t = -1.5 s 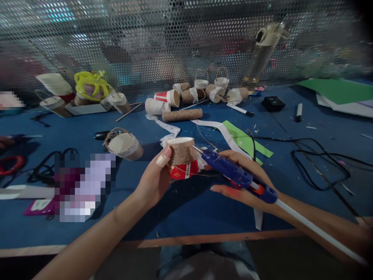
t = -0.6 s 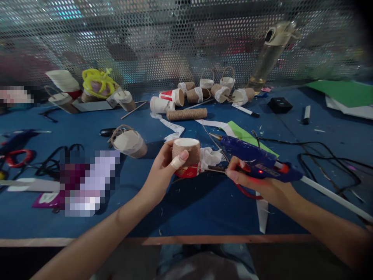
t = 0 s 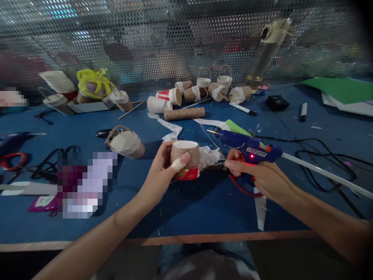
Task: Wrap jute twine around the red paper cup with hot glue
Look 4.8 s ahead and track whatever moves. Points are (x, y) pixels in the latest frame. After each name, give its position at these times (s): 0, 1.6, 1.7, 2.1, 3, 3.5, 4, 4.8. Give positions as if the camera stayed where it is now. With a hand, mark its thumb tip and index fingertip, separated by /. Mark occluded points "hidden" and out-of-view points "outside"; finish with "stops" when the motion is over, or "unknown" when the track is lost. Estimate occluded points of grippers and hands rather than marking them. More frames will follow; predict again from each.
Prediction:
red paper cup partly wrapped in twine: (185, 160) (195, 166) (196, 166) (198, 168) (203, 170) (204, 172) (197, 170) (182, 160)
blue hot glue gun: (247, 147) (241, 149) (241, 149) (240, 150) (241, 151) (242, 154) (238, 155) (241, 150)
left hand: (188, 153)/(183, 146) (190, 158)/(194, 152) (190, 159)/(194, 152) (191, 162)/(196, 151) (191, 166)/(199, 152) (193, 171)/(202, 154) (194, 166)/(202, 153) (168, 150)/(184, 139)
right hand: (226, 162)/(233, 164) (221, 164)/(227, 165) (221, 164)/(227, 165) (220, 166)/(229, 167) (220, 166)/(225, 165) (220, 169)/(227, 166) (217, 168)/(224, 166) (221, 158)/(226, 158)

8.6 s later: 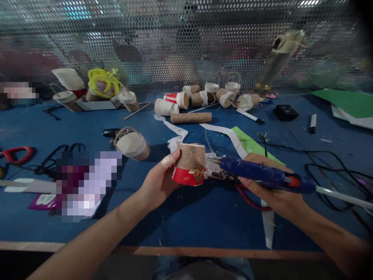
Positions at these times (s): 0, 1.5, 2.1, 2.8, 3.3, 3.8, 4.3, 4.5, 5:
red paper cup partly wrapped in twine: (189, 164) (192, 162) (190, 163) (192, 162) (192, 163) (190, 163) (190, 164) (189, 163) (197, 163)
blue hot glue gun: (263, 174) (256, 198) (254, 198) (254, 195) (255, 196) (255, 194) (255, 194) (253, 190) (261, 170)
left hand: (180, 150)/(195, 150) (188, 156)/(192, 142) (186, 156)/(195, 146) (185, 153)/(194, 147) (184, 151)/(192, 148) (180, 149)/(190, 147) (179, 148)/(188, 148) (178, 149)/(186, 147) (191, 156)/(196, 148)
right hand: (241, 177)/(248, 183) (242, 190)/(253, 192) (243, 187)/(254, 192) (243, 186)/(257, 192) (242, 187)/(256, 192) (243, 188)/(256, 192) (244, 188)/(256, 191) (245, 183)/(256, 189) (229, 184)/(234, 170)

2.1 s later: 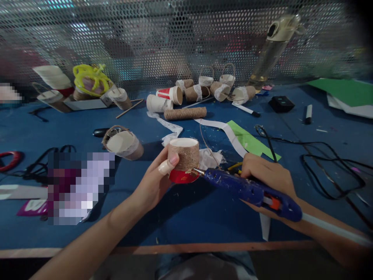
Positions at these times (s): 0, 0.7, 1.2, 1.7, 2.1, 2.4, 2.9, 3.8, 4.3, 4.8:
red paper cup partly wrapped in twine: (184, 160) (185, 159) (185, 160) (183, 160) (183, 161) (182, 160) (191, 160) (195, 162) (196, 163) (198, 165)
blue hot glue gun: (249, 192) (249, 190) (250, 191) (250, 189) (250, 188) (249, 184) (255, 164) (255, 160) (257, 157) (253, 155)
left hand: (178, 154)/(188, 142) (176, 150)/(187, 143) (176, 148)/(185, 145) (172, 146)/(183, 144) (170, 146)/(181, 145) (169, 146)/(179, 144) (183, 153)/(190, 144) (189, 157)/(192, 145) (191, 158)/(191, 145) (190, 159)/(195, 148)
right hand: (239, 181)/(249, 186) (238, 181)/(252, 186) (238, 182)/(251, 186) (238, 183)/(251, 186) (239, 183)/(251, 185) (241, 178)/(251, 183) (224, 180)/(229, 165) (223, 169)/(230, 171) (225, 166)/(231, 172) (224, 166)/(230, 172)

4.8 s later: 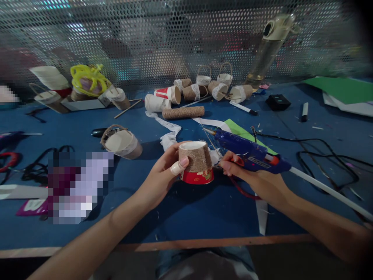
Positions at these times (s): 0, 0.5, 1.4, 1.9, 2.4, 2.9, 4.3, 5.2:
red paper cup partly wrapped in twine: (196, 163) (198, 164) (200, 165) (200, 166) (189, 159) (191, 174) (182, 159) (179, 158)
blue hot glue gun: (249, 152) (247, 152) (245, 156) (243, 160) (240, 156) (230, 154) (272, 134) (248, 178)
spool of jute twine: (183, 113) (183, 113) (183, 113) (183, 113) (183, 113) (183, 113) (208, 104) (209, 105)
left hand: (188, 157)/(192, 146) (189, 158)/(194, 147) (191, 160)/(195, 148) (194, 164)/(200, 149) (178, 152)/(190, 140) (183, 171)/(198, 146) (175, 156)/(184, 142) (171, 151)/(182, 139)
right hand: (221, 163)/(227, 169) (220, 162)/(226, 168) (220, 165)/(225, 164) (218, 166)/(226, 165) (217, 165)/(221, 162) (213, 169)/(213, 156) (246, 141)/(247, 147) (231, 178)/(245, 183)

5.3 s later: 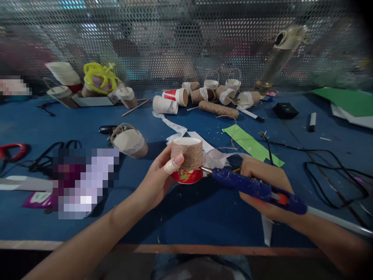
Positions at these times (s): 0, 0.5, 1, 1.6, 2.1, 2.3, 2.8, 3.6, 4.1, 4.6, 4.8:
blue hot glue gun: (254, 187) (251, 194) (249, 190) (249, 188) (252, 193) (250, 188) (250, 188) (248, 190) (247, 189) (248, 196) (248, 192)
left hand: (182, 154)/(190, 141) (189, 156)/(193, 144) (184, 154)/(191, 141) (177, 148)/(188, 143) (179, 147)/(189, 144) (178, 146)/(189, 145) (178, 146)/(188, 144) (182, 149)/(193, 141) (180, 145)/(190, 141) (181, 147)/(190, 145) (177, 145)/(186, 144)

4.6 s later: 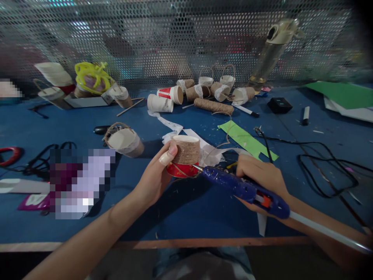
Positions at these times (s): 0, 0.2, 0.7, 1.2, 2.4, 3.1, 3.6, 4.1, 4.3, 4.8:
blue hot glue gun: (242, 189) (242, 186) (243, 190) (243, 187) (241, 192) (255, 174) (240, 169) (250, 165) (250, 165) (251, 149)
left hand: (175, 145)/(184, 142) (171, 143)/(181, 141) (174, 143)/(183, 142) (172, 142)/(184, 142) (183, 152)/(187, 142) (183, 147)/(183, 139) (190, 152)/(186, 140) (193, 157)/(187, 141) (192, 158)/(186, 142) (196, 164)/(186, 145)
right hand: (232, 180)/(246, 186) (233, 179)/(246, 183) (233, 178)/(246, 186) (232, 179)/(247, 185) (234, 177)/(243, 188) (234, 174)/(235, 177) (212, 189)/(214, 175) (224, 170)/(230, 167) (225, 169)/(230, 169) (224, 162)/(237, 169)

